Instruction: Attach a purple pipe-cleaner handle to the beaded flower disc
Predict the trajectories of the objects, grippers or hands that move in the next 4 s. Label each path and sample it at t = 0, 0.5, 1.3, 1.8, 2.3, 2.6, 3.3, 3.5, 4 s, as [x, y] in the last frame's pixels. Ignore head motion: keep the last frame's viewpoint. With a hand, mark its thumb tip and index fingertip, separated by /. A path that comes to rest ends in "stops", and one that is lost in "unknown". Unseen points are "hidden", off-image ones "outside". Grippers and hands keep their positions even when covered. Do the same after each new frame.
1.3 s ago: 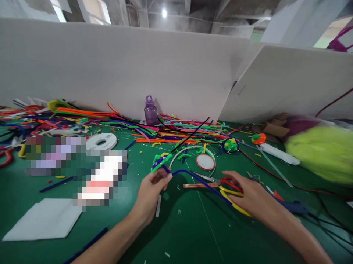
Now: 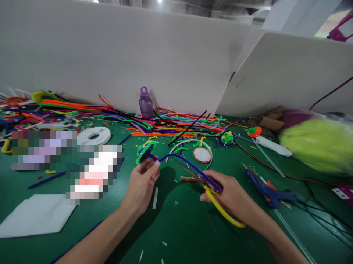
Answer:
beaded flower disc with green rim: [145, 152] [152, 155] [153, 158] [154, 158] [174, 168] [179, 173] [176, 176] [177, 174] [178, 174]
red and yellow scissors: [207, 185] [197, 193] [194, 196] [199, 184] [197, 186] [200, 180] stops
purple pipe cleaner: [191, 164] [199, 171] [201, 170] [191, 160] stops
left hand: [160, 161]/[156, 162] [166, 166]/[161, 168] [168, 167]/[162, 168] [169, 168]/[165, 170] [184, 183]/[180, 186] [189, 189]/[184, 193] [188, 187]/[186, 186] [190, 187]/[185, 189] [190, 188]/[186, 190]
right hand: [199, 196]/[200, 180] [190, 203]/[186, 185] [185, 204]/[185, 189] [192, 190]/[195, 178] [196, 192]/[190, 183] [196, 199]/[189, 199] [196, 197]/[195, 199] stops

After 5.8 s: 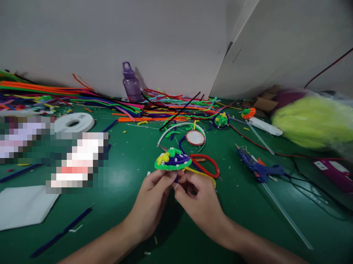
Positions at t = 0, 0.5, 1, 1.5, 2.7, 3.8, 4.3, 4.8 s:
beaded flower disc with green rim: [173, 160] [174, 155] [169, 157] [174, 160] [187, 160] [179, 162] [181, 164] [180, 165]
blue hot glue gun: [255, 166] [255, 166] [255, 166] [255, 166] [256, 165] [261, 214] [261, 219] [259, 223]
left hand: [178, 171]/[181, 168] [177, 170]/[182, 166] [177, 169]/[177, 170] [179, 173]/[180, 172] [193, 177]/[192, 181] [186, 176]/[185, 175] [188, 179]/[187, 176] [188, 180]/[187, 177]
right hand: [177, 185]/[176, 190] [175, 182]/[177, 188] [181, 179]/[183, 193] [180, 184]/[179, 192] [274, 169]/[256, 158] [277, 237]/[251, 227] [277, 237]/[251, 228] [270, 237]/[249, 229]

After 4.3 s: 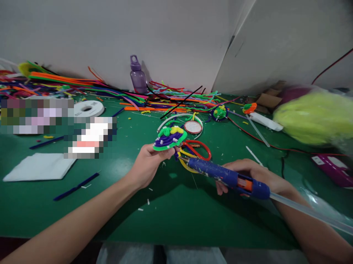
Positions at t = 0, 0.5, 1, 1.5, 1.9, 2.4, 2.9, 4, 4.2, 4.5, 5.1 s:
beaded flower disc with green rim: [170, 138] [170, 138] [169, 140] [167, 136] [167, 135] [168, 146] [170, 152] [169, 145] [170, 144] [171, 143] [169, 139]
blue hot glue gun: [229, 178] [225, 180] [224, 175] [229, 155] [227, 151] stops
left hand: [176, 150]/[175, 148] [176, 150]/[175, 150] [175, 150]/[175, 150] [173, 148]/[173, 147] [172, 146]/[173, 145] [176, 155]/[174, 149] [174, 160]/[174, 158] [179, 154]/[178, 149] [179, 154]/[178, 148] [178, 153]/[177, 146] [176, 150]/[174, 148]
right hand: [240, 193]/[225, 192] [235, 192]/[223, 193] [234, 187]/[221, 186] [236, 162]/[230, 152] [219, 157]/[213, 153] [175, 169]/[175, 154] [178, 168]/[176, 160] [179, 165]/[177, 160] [180, 164]/[178, 160] [181, 162]/[178, 159] [177, 163]/[177, 155]

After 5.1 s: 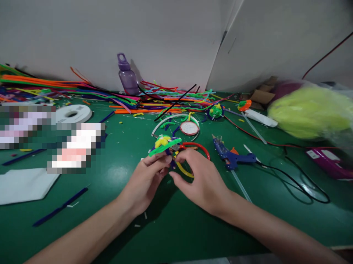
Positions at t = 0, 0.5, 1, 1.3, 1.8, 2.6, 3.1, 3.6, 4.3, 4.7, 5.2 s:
beaded flower disc with green rim: [165, 145] [162, 150] [162, 151] [161, 154] [158, 155] [156, 159] [155, 156] [159, 159] [159, 158] [161, 142] [165, 144]
right hand: [174, 172]/[174, 163] [177, 171]/[173, 166] [177, 172]/[176, 168] [179, 171]/[177, 168] [175, 170]/[176, 163] [179, 168]/[179, 167] [178, 173]/[178, 162] [180, 171]/[179, 167] [178, 175]/[177, 161] [182, 163]/[177, 162] [174, 155]/[173, 167]

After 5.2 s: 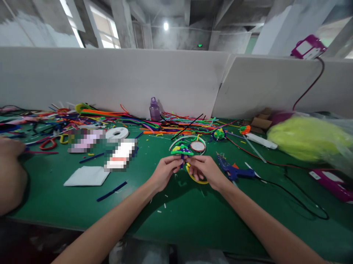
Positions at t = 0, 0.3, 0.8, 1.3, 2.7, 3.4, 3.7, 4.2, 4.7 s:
beaded flower disc with green rim: [182, 151] [183, 152] [186, 154] stops
left hand: [183, 160]/[185, 158] [185, 162]/[186, 161] [189, 163]/[189, 167] [191, 167]/[193, 166] [191, 168]/[193, 169] [190, 168]/[192, 171] [191, 169]/[192, 170] [191, 167]/[194, 167] [189, 165]/[189, 164]
right hand: [188, 158]/[186, 167] [190, 161]/[188, 163] [192, 163]/[188, 164] [193, 163]/[192, 167] [192, 165]/[191, 168] [191, 166]/[190, 165] [191, 166]/[190, 166] [192, 164]/[191, 163] [189, 160]/[190, 170]

